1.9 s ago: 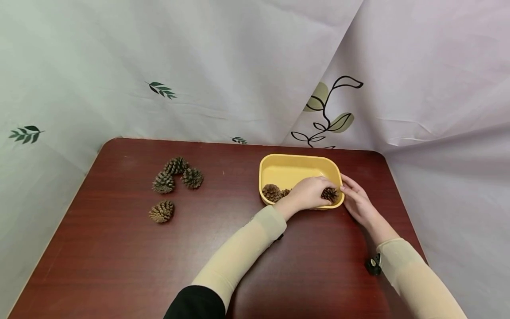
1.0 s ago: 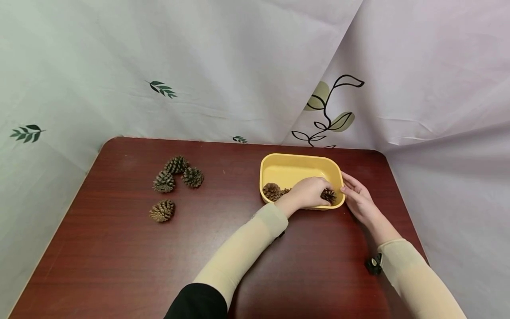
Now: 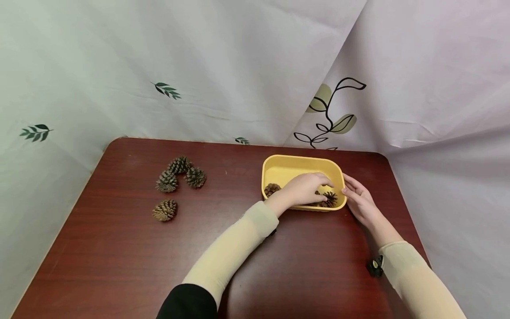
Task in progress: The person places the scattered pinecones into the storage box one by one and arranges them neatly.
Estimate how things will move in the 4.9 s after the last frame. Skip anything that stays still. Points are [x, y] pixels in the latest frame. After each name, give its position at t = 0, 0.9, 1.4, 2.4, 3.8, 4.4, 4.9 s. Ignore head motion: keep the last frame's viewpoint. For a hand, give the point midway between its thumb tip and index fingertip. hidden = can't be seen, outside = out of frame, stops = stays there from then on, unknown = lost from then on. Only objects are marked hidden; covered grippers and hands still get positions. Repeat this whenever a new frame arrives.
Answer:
brown pinecone: [165, 210] [165, 210] [165, 210] [165, 210] [169, 212] [177, 206] [192, 195]
left hand: [328, 193] [275, 179] [224, 176] [165, 192] [165, 211] [172, 204] [189, 193]

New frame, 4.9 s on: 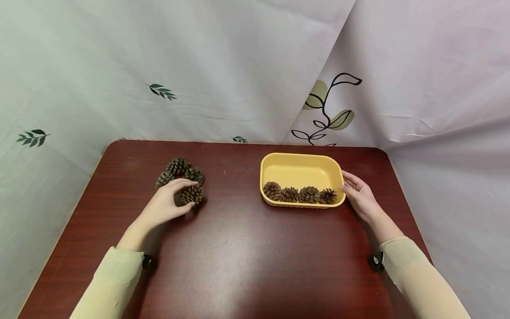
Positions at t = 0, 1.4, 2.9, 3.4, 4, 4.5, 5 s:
brown pinecone: [190, 196] [255, 163] [275, 169] [278, 174] [275, 175] stops
left hand: [188, 194] [255, 161] [275, 171] [274, 173] [272, 174] [269, 176] [265, 172]

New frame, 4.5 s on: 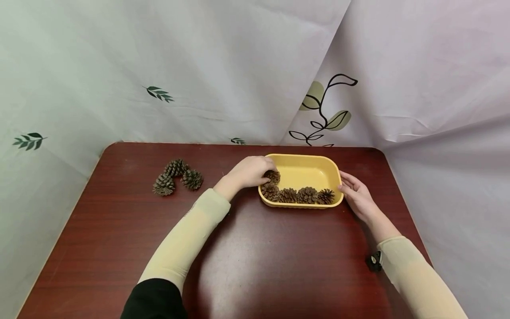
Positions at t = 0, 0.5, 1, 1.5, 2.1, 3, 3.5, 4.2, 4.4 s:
left hand: [267, 177] [263, 173] [240, 170] [208, 169] [184, 176] stops

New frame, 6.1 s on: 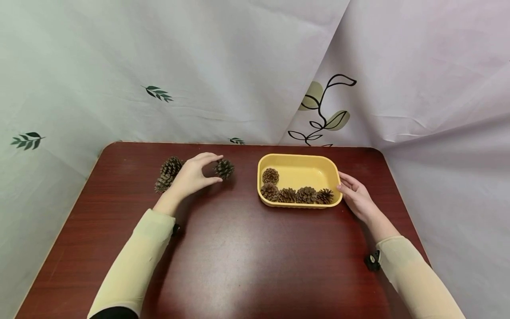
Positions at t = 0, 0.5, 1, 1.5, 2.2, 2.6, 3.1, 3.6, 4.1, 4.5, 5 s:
brown pinecone: [224, 168] [250, 164] [269, 163] [284, 165] [291, 171] [290, 175] [289, 177] stops
left hand: [216, 169] [244, 165] [263, 162] [279, 164] [289, 171] [290, 175] [288, 177] [286, 178] [279, 173] [258, 166] [226, 164]

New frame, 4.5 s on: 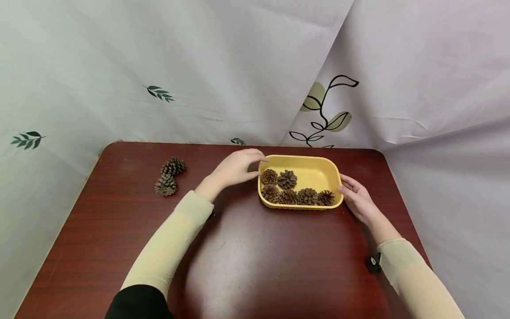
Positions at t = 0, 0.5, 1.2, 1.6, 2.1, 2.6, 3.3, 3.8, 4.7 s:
brown pinecone: [166, 185] [166, 185] [166, 185] [166, 185] [166, 185] [166, 185] [167, 188] [167, 190] [190, 171]
left hand: [259, 167] [227, 165] [180, 168] [157, 167] [147, 173] [148, 174] [149, 182] [151, 185] [178, 168]

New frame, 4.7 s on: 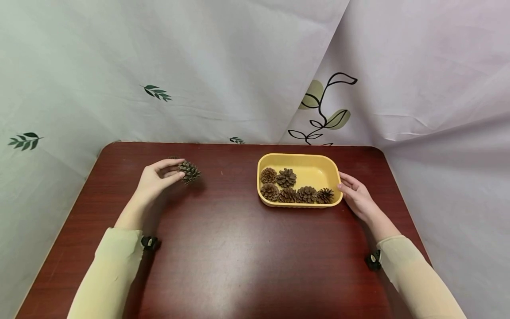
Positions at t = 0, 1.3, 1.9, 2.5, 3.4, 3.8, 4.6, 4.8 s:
brown pinecone: [188, 171] [269, 160] [300, 163] [311, 169] [305, 173] stops
left hand: [177, 168] [260, 155] [296, 158] [310, 167] [305, 172] [304, 174] [304, 174] [299, 170]

